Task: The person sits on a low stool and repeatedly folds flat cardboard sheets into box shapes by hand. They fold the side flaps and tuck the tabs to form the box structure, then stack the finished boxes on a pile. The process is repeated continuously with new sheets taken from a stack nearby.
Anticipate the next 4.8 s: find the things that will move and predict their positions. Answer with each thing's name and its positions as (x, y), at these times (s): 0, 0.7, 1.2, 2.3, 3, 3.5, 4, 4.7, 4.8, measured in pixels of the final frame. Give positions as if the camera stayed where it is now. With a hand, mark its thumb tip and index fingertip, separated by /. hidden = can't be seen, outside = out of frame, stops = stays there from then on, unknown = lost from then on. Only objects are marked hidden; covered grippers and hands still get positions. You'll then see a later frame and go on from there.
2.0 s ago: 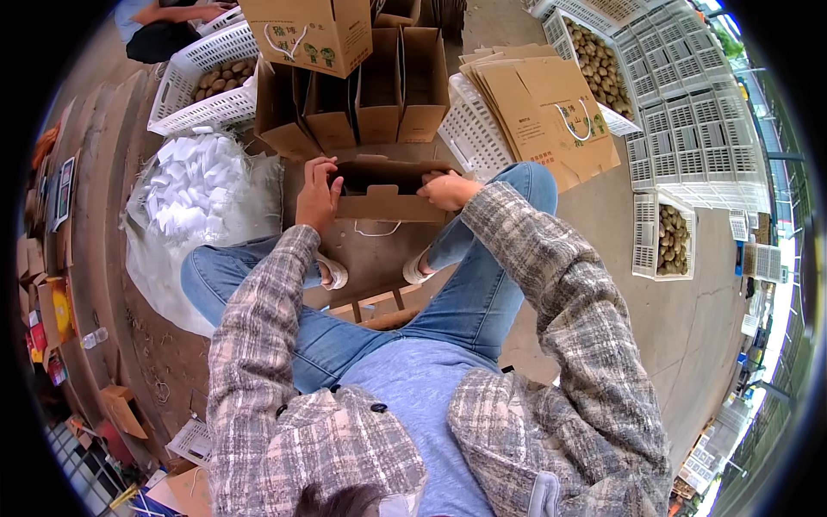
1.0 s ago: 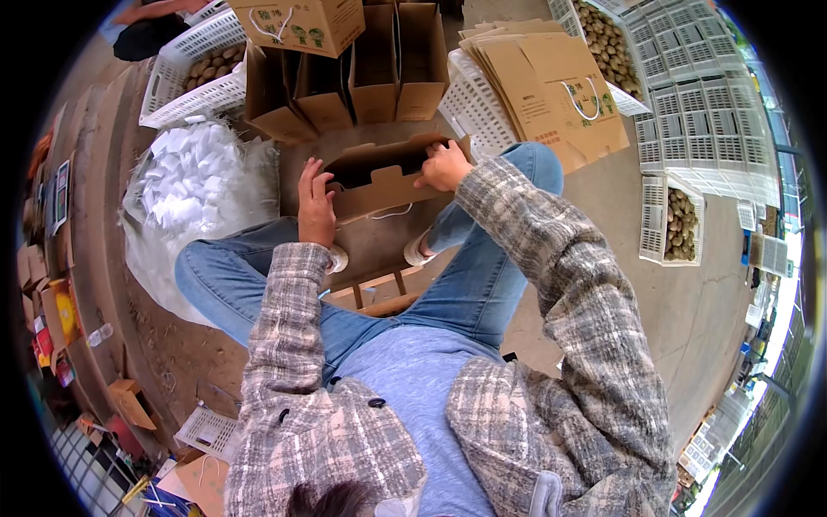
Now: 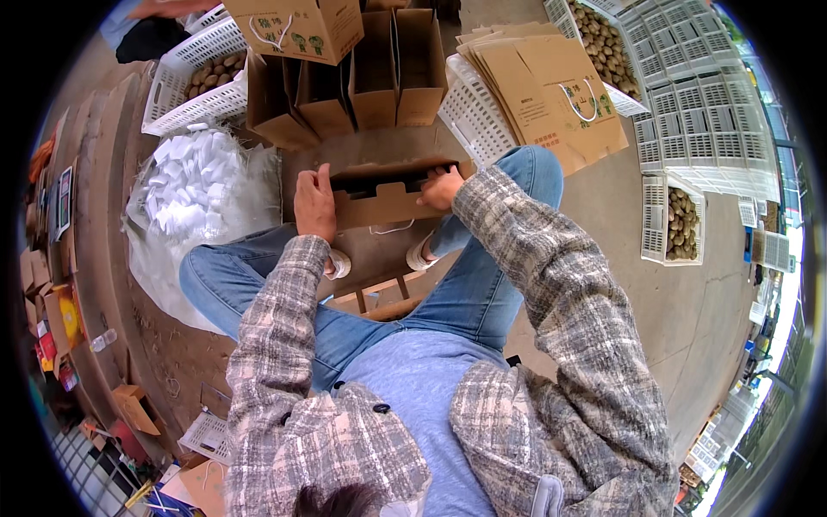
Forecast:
brown cardboard box with rope handles: (388, 193) (385, 191) (392, 188) (385, 191) (389, 195) (390, 199) (391, 220) stops
left hand: (328, 199)/(328, 168) (353, 198)/(335, 173) (352, 192)/(334, 175) (353, 201)/(336, 174) (351, 201)/(332, 177) (359, 204)/(332, 170) (357, 225)/(354, 197) (362, 220)/(353, 189) (359, 219)/(353, 188)
right hand: (419, 206)/(426, 196) (416, 200)/(412, 175) (461, 164)/(452, 154) (422, 185)/(440, 151) (427, 188)/(444, 158) (420, 172)/(436, 155) (423, 211)/(417, 187) (424, 208)/(420, 175) (424, 207)/(419, 175)

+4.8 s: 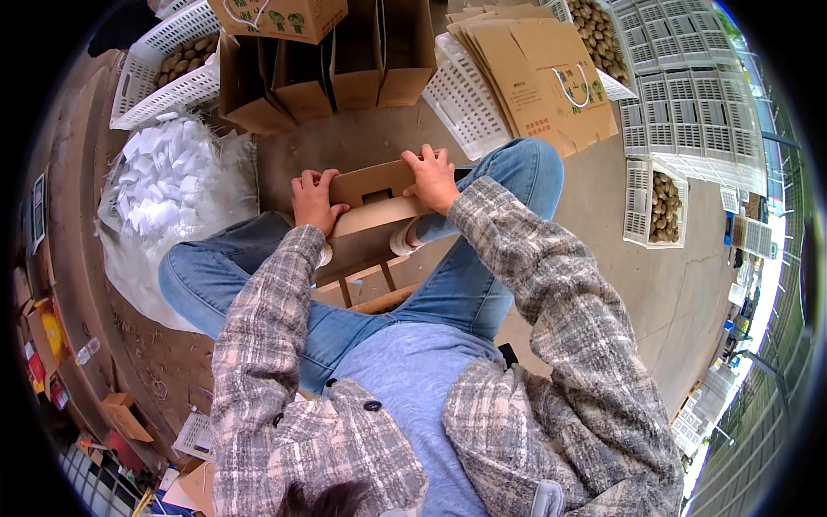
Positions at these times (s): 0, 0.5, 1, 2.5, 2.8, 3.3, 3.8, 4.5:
brown cardboard box with rope handles: (375, 204) (374, 201) (370, 200) (375, 203) (375, 198) (357, 187) (354, 184) (303, 169)
left hand: (343, 207)/(337, 175) (349, 224)/(332, 169) (346, 227)/(328, 162) (343, 238)/(338, 204) (344, 229)/(341, 193) (359, 203)/(309, 171) (352, 190)/(354, 191) (232, 232)/(273, 203)
right hand: (410, 193)/(406, 160) (407, 188)/(406, 161) (352, 200)/(357, 161) (359, 182)/(367, 171) (358, 178)/(367, 165) (357, 170)/(368, 161) (362, 162)/(373, 157) (399, 235)/(383, 205)

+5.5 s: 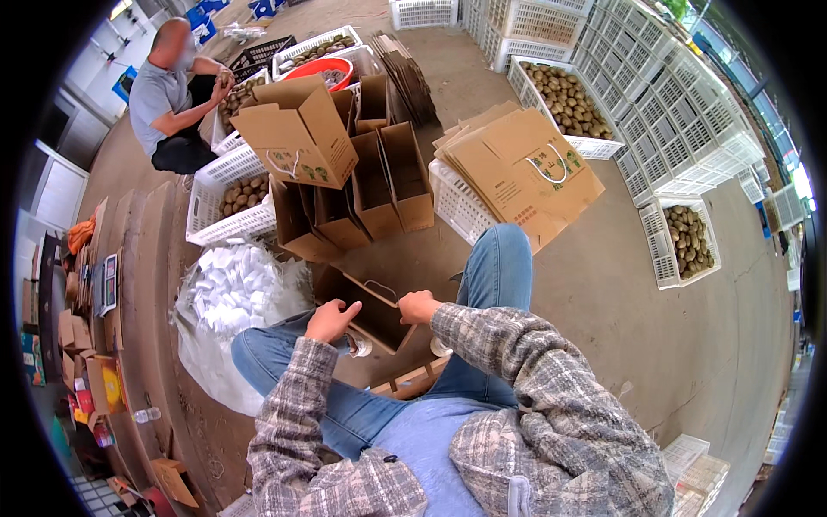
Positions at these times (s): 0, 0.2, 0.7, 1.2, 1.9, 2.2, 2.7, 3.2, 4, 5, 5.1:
brown cardboard box with rope handles: (297, 133) (297, 133) (286, 135) (271, 154) (335, 46) (366, 59) (375, 65) (399, 72) (375, 81) (377, 107) (379, 106)
open brown cardboard box: (375, 101) (375, 101) (373, 105) (350, 115) (343, 140) (343, 128) (344, 104) stops
left hand: (355, 302)/(340, 305) (290, 222)/(277, 212) (289, 137)/(279, 127) (255, 184)/(255, 181) (313, 73)/(310, 65) (354, 81)/(349, 78) (371, 113)/(372, 109) (389, 130)/(388, 122) (363, 75)/(362, 68) (375, 139)/(374, 131) (384, 139)/(383, 127)
right hand: (399, 322)/(408, 310) (375, 248)/(392, 238) (380, 122)/(388, 119) (383, 137)/(378, 129) (350, 145)/(360, 134) (347, 140)/(353, 128) (346, 150)/(351, 132) (353, 151)/(359, 135) (347, 171)/(350, 157) (349, 158)/(349, 147) (351, 155)/(351, 141)

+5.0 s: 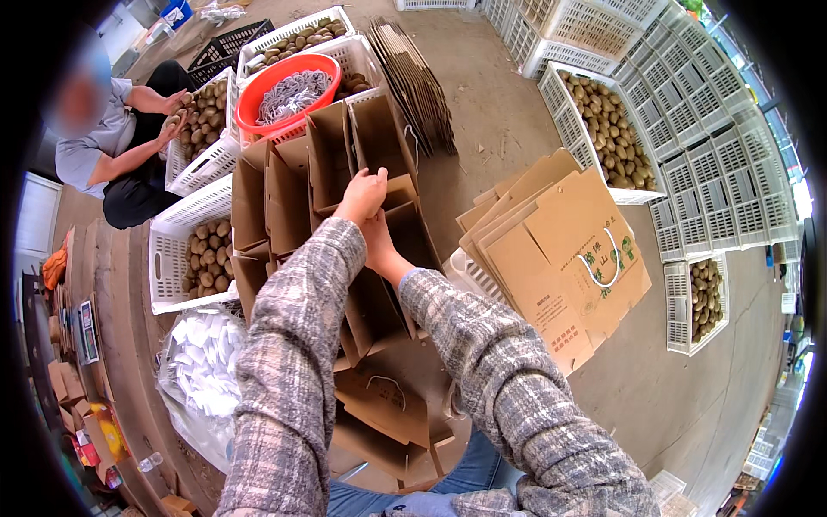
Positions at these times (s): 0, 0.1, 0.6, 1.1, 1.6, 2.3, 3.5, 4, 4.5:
brown cardboard box with rope handles: (385, 424) (385, 424) (385, 424) (385, 424) (385, 424) (385, 424) (369, 406) (340, 404) (254, 149)
open brown cardboard box: (249, 279) (249, 279) (262, 298) (282, 285) (267, 309) stops
open brown cardboard box: (306, 324) (306, 324) (306, 324) (306, 324) (306, 318) (321, 288) (315, 302) stops
open brown cardboard box: (372, 313) (372, 313) (372, 313) (353, 285) (356, 267) (363, 258) (370, 262) stops
open brown cardboard box: (413, 239) (413, 239) (420, 276) (420, 242) (415, 229) (417, 227) (419, 257) stops
left hand: (379, 192)/(378, 179) (392, 195)/(391, 177) (269, 327)/(247, 318) (272, 306)/(268, 306) (351, 371)/(336, 335) (340, 333)/(341, 333) (358, 415)/(363, 411) (335, 505)/(353, 493) (366, 443)/(369, 436)
right hand: (343, 229)/(342, 209) (346, 226)/(346, 203) (374, 234)/(384, 218) (392, 264)/(401, 265) (392, 264)/(402, 258) (392, 271)/(405, 265) (413, 407)/(418, 392) (417, 393)/(420, 384) (287, 85)/(300, 71)

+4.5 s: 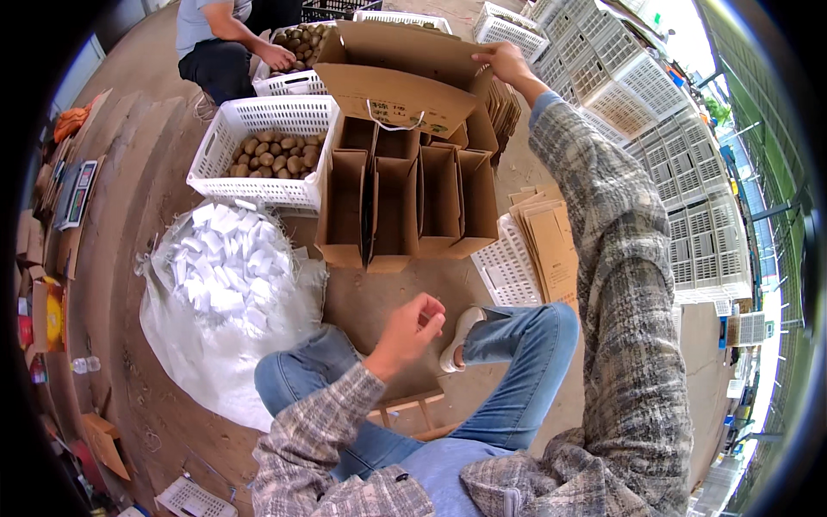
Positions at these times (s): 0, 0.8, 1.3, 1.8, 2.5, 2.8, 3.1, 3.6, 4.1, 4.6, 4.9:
brown cardboard box with rope handles: (403, 80) (412, 73) (538, 279) stops
brown cardboard box with rope handles: (556, 248) (556, 248) (556, 248) (575, 255) (697, 263) (650, 272) (534, 289) (469, 290) (452, 310) (449, 319) (435, 319)
left hand: (439, 315)/(438, 312) (434, 301)/(431, 297) (430, 316)/(430, 314) (439, 321)/(440, 319) (477, 303)/(479, 290) (515, 243)/(493, 192) (429, 260)/(400, 237) (335, 297)/(348, 289) (356, 308)/(359, 323) (463, 346)/(440, 305) (400, 333)/(408, 317)
right hand: (471, 57)/(474, 54) (427, 132)/(424, 112) (569, 247)/(591, 241) (536, 299)/(566, 279) (734, 257)/(734, 245) (733, 234)/(731, 220) (643, 204)/(637, 195) (572, 327)/(564, 293) (520, 282)/(516, 276) (465, 310)/(467, 312) (471, 315)/(474, 314)

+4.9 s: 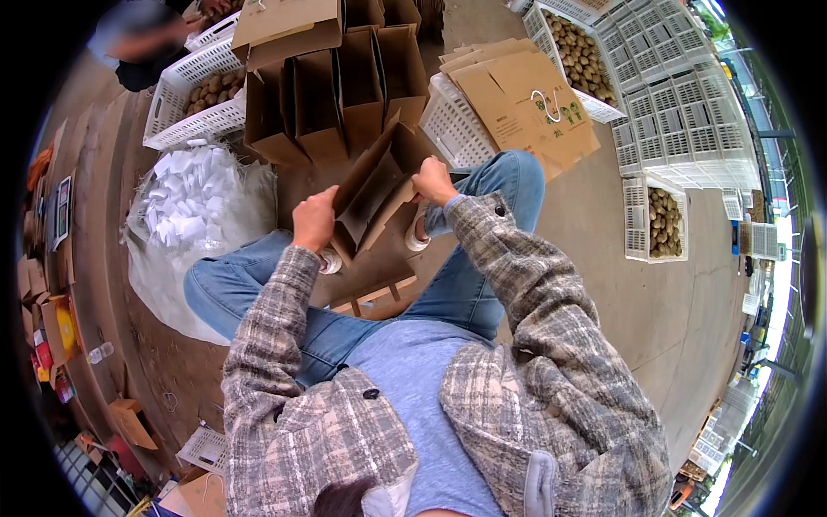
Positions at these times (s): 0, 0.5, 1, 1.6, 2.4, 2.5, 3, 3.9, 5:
brown cardboard box with rope handles: (376, 189) (359, 183) (355, 188) (361, 189) (356, 190) (362, 188) (359, 193) (364, 194) (363, 178)
left hand: (331, 203)/(338, 186) (307, 175)/(317, 163) (300, 178)/(309, 169) (318, 201)/(320, 182) (296, 188)/(295, 187) (309, 193)/(306, 187) (329, 204)/(296, 177) (333, 201)/(302, 191) (336, 191)/(311, 198)
right hand: (415, 179)/(421, 179) (410, 169)/(416, 130) (414, 169)/(393, 156) (420, 183)/(408, 182) (385, 185)/(378, 186) (392, 188)/(380, 187) (395, 185)/(416, 141) (396, 186)/(419, 160) (387, 180)/(420, 166)

